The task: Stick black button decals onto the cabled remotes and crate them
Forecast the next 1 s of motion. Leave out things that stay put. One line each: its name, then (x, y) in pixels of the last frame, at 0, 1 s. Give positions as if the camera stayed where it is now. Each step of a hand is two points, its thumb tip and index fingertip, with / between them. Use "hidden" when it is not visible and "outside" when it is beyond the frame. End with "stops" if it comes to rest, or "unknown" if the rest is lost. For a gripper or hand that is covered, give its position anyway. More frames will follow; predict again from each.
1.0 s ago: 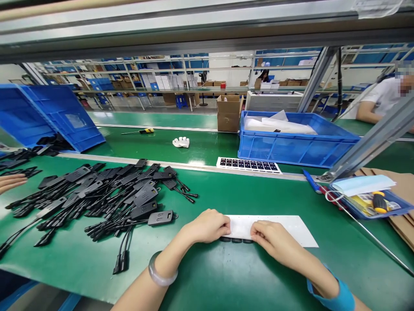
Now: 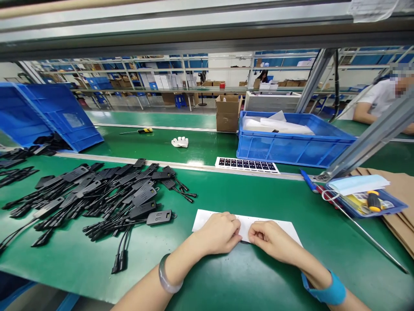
white backing sheet of black decals: (246, 228) (227, 226)

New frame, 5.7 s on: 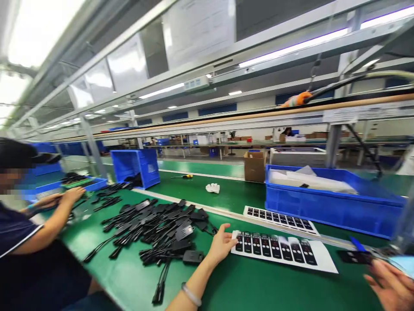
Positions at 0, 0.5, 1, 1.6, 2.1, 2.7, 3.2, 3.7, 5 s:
white backing sheet of black decals: (283, 251) (274, 244) (274, 244) (274, 244) (274, 244) (274, 244) (274, 244) (274, 244) (280, 263)
black cabled remote 1: hidden (181, 231) (234, 236) (288, 294) (290, 297) (290, 297) (291, 300) (284, 289) (378, 294)
black button decal 1: hidden hidden (308, 271) (293, 292) (291, 295) (291, 295) (292, 298) (284, 287) (374, 291)
black button decal 2: hidden hidden hidden (299, 245) (299, 245) (299, 245) (299, 245) (299, 245) (316, 278)
left hand: (236, 242)/(231, 226) (189, 233)/(185, 223) (239, 230)/(239, 236) outside/(289, 291) outside/(291, 294) outside/(291, 293) outside/(289, 294) (280, 275)/(281, 284) (268, 285)/(274, 270)

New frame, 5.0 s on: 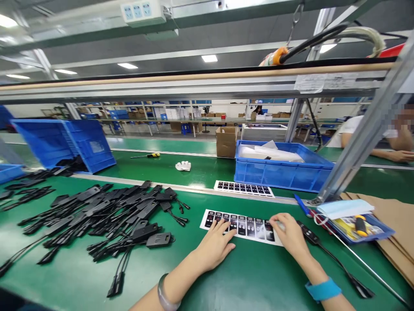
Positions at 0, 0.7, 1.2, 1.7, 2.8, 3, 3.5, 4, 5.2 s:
black cabled remote 2: hidden (175, 208) (186, 206) (239, 239) (251, 249) (251, 249) (250, 250) (244, 246) (299, 231)
black button decal 2: (270, 231) (269, 220) (262, 226) (256, 236) (252, 248) (252, 248) (250, 250) (244, 244) hidden
left hand: (232, 246)/(238, 233) (185, 207)/(180, 212) (189, 209)/(185, 198) (247, 253)/(244, 239) (256, 268)/(253, 247) (257, 268)/(253, 248) (251, 255)/(251, 247) (248, 243)/(246, 241) (240, 255)/(240, 239)
right hand: (272, 220)/(270, 222) (279, 219)/(278, 219) (270, 223)/(271, 225) (264, 228)/(264, 234) (252, 238)/(254, 241) (251, 238)/(255, 241) (250, 241)/(251, 231) (248, 244)/(242, 226) (270, 218)/(269, 220)

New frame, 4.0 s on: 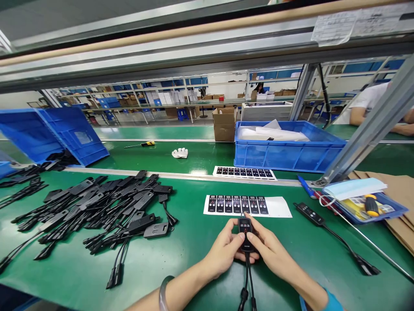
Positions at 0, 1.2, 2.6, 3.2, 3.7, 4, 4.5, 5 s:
black cabled remote 2: (245, 235) (307, 217) stops
black button decal 2: (245, 233) hidden (305, 216) stops
black button decal 3: (263, 205) (267, 215) (256, 235) (255, 238) (254, 238) (254, 238) (247, 234) (245, 228)
left hand: (249, 231)/(247, 228) (241, 241)/(241, 225) (253, 252)/(249, 230) (260, 253)/(255, 235) (260, 256)/(255, 236) (259, 256)/(255, 237) (244, 230)/(248, 231) (243, 225)/(244, 219)
right hand: (249, 231)/(242, 212) (272, 203)/(271, 205) (259, 219)/(257, 222) (253, 226)/(252, 226) (253, 226)/(255, 217) (254, 226)/(256, 218) (242, 254)/(244, 213) (243, 237)/(243, 209)

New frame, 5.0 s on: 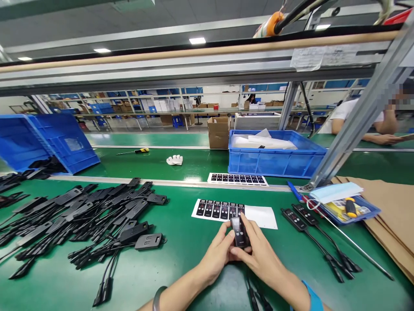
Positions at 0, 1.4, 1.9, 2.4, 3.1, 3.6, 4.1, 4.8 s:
black cabled remote 3: (239, 232) hidden hidden hidden (291, 220) stops
black cabled remote 4: (149, 241) hidden (126, 198) (226, 226) (245, 241) (246, 242) (246, 243) (240, 240)
black button decal 3: (239, 232) hidden hidden hidden (289, 220) stops
black button decal 4: (241, 210) hidden hidden (256, 226) (244, 240) (246, 241) (245, 242) (239, 237)
left hand: (237, 230)/(239, 225) (161, 243)/(171, 217) (137, 201)/(135, 190) (233, 225)/(229, 225) (252, 265)/(248, 239) (254, 258)/(250, 239) (252, 258)/(248, 240) (243, 235)/(242, 232)

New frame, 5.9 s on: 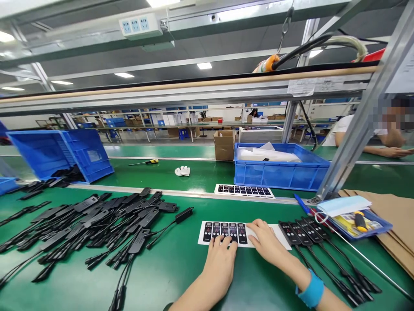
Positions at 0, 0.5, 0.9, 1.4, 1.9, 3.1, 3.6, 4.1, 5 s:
white backing sheet of black decals: (243, 234) (235, 227) (235, 227) (235, 227) (235, 227) (235, 227) (235, 227) (232, 227) (227, 225)
black cabled remote 5: (184, 215) (184, 215) (196, 205) (247, 251) (250, 254) (247, 251) (244, 248) (257, 242) (280, 232)
black cabled remote 6: (168, 207) (168, 207) (168, 207) (168, 207) (168, 207) (168, 207) (168, 207) (168, 207) (167, 193)
black button decal 5: (242, 233) (248, 225) (259, 235) (252, 248) (252, 253) (247, 249) (243, 245) hidden hidden
black button decal 6: (233, 231) (233, 231) (233, 231) (233, 231) (233, 231) (233, 231) (233, 231) (233, 231) (251, 232)
left hand: (230, 253)/(238, 248) (203, 227)/(210, 212) (191, 212)/(194, 208) (252, 272)/(250, 248) (256, 270)/(252, 250) (245, 247)/(248, 247) (246, 243)/(244, 242) (210, 245)/(217, 233) (164, 196)/(168, 191)
right hand: (252, 233)/(245, 227) (258, 224)/(258, 224) (267, 229)/(267, 230) (255, 236)/(258, 240) (251, 241)/(254, 243) (244, 256)/(244, 234) (245, 248)/(241, 226) (264, 229)/(254, 217) (259, 230)/(260, 228)

